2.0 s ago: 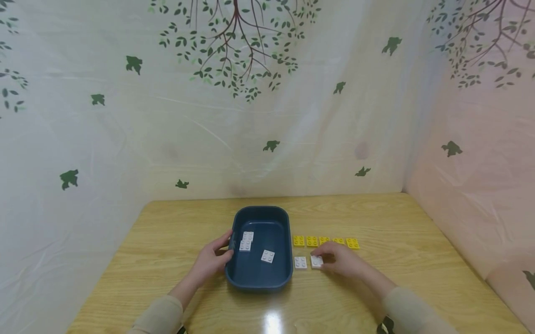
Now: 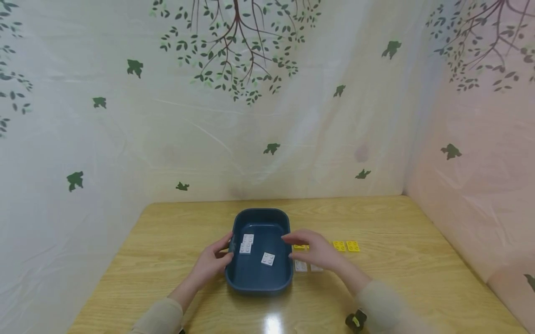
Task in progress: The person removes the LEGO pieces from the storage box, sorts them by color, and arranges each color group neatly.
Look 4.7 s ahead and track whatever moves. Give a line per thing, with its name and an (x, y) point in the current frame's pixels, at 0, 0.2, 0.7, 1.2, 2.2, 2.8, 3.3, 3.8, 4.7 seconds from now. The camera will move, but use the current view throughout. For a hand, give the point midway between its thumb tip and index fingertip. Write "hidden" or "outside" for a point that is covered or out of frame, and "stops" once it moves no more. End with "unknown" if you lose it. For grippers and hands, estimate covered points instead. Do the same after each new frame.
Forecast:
white square LEGO brick: (245, 249) (245, 249) (245, 249) (245, 249) (244, 250) (245, 255) (246, 260) (244, 255) (266, 243)
right hand: (286, 246) (275, 246) (254, 248) (248, 246) (246, 252) (246, 256) (246, 259) (245, 255) (267, 243)

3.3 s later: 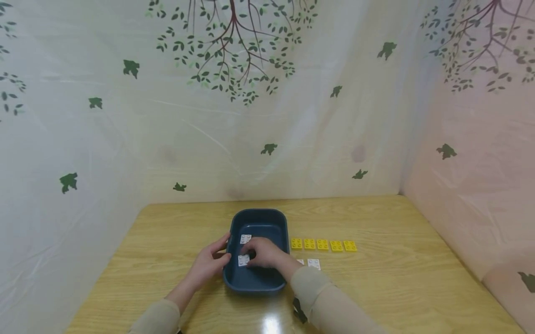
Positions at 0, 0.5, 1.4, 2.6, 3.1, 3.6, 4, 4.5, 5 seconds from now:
white square LEGO brick: (243, 261) (242, 256) (264, 243) (319, 251) (330, 251) (331, 257) (331, 259) stops
right hand: (244, 260) (243, 255) (265, 243) (319, 251) (331, 251) (332, 256) (331, 258) stops

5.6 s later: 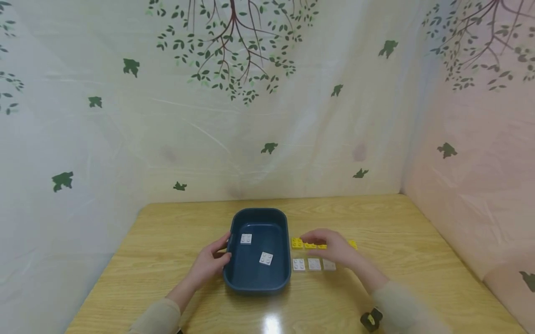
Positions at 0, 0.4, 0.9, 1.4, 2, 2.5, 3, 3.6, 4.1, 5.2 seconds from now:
white square LEGO brick: (246, 238) (246, 238) (246, 238) (246, 238) (246, 238) (246, 238) (246, 241) (245, 247) (246, 250) (253, 249)
right hand: (305, 245) (279, 240) (258, 240) (247, 236) (247, 234) (246, 238) (246, 243) (247, 247) (247, 250) (255, 250)

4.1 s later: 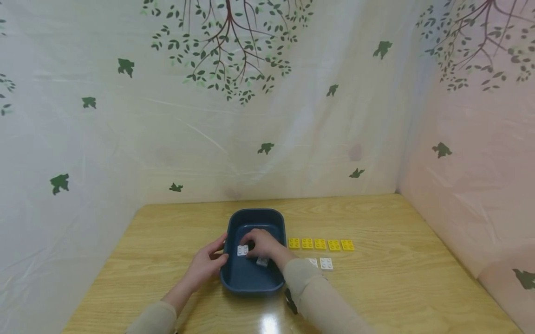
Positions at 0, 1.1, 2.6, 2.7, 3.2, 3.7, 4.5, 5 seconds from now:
white square LEGO brick: (242, 250) (250, 249) (302, 246) (307, 246) (330, 252) (345, 258) (345, 264) (344, 266)
right hand: (244, 251) (252, 250) (302, 248) (308, 248) (330, 252) (344, 257) (345, 263) (344, 266)

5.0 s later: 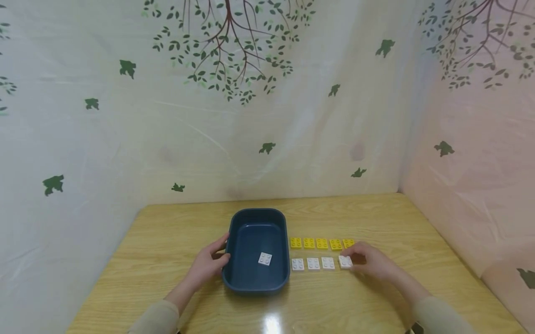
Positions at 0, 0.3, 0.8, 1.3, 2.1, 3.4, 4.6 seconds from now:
white square LEGO brick: (265, 259) (265, 259) (265, 259) (265, 259) (265, 259) (261, 262) (252, 271)
right hand: (345, 262) (345, 264) (344, 264) (342, 258) (281, 248) (259, 263) (253, 274)

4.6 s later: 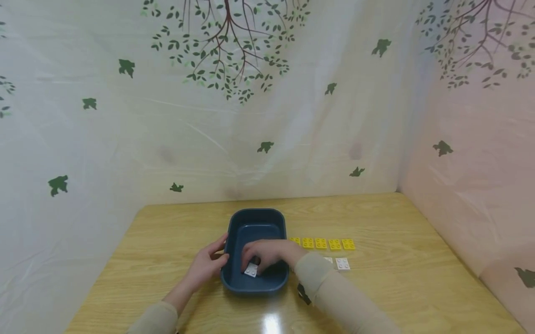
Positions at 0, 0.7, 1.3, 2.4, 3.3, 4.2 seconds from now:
white square LEGO brick: (251, 269) (250, 269) (248, 259) (295, 245) (344, 249) (358, 255)
right hand: (251, 272) (250, 271) (247, 262) (292, 245) (341, 251) (354, 256)

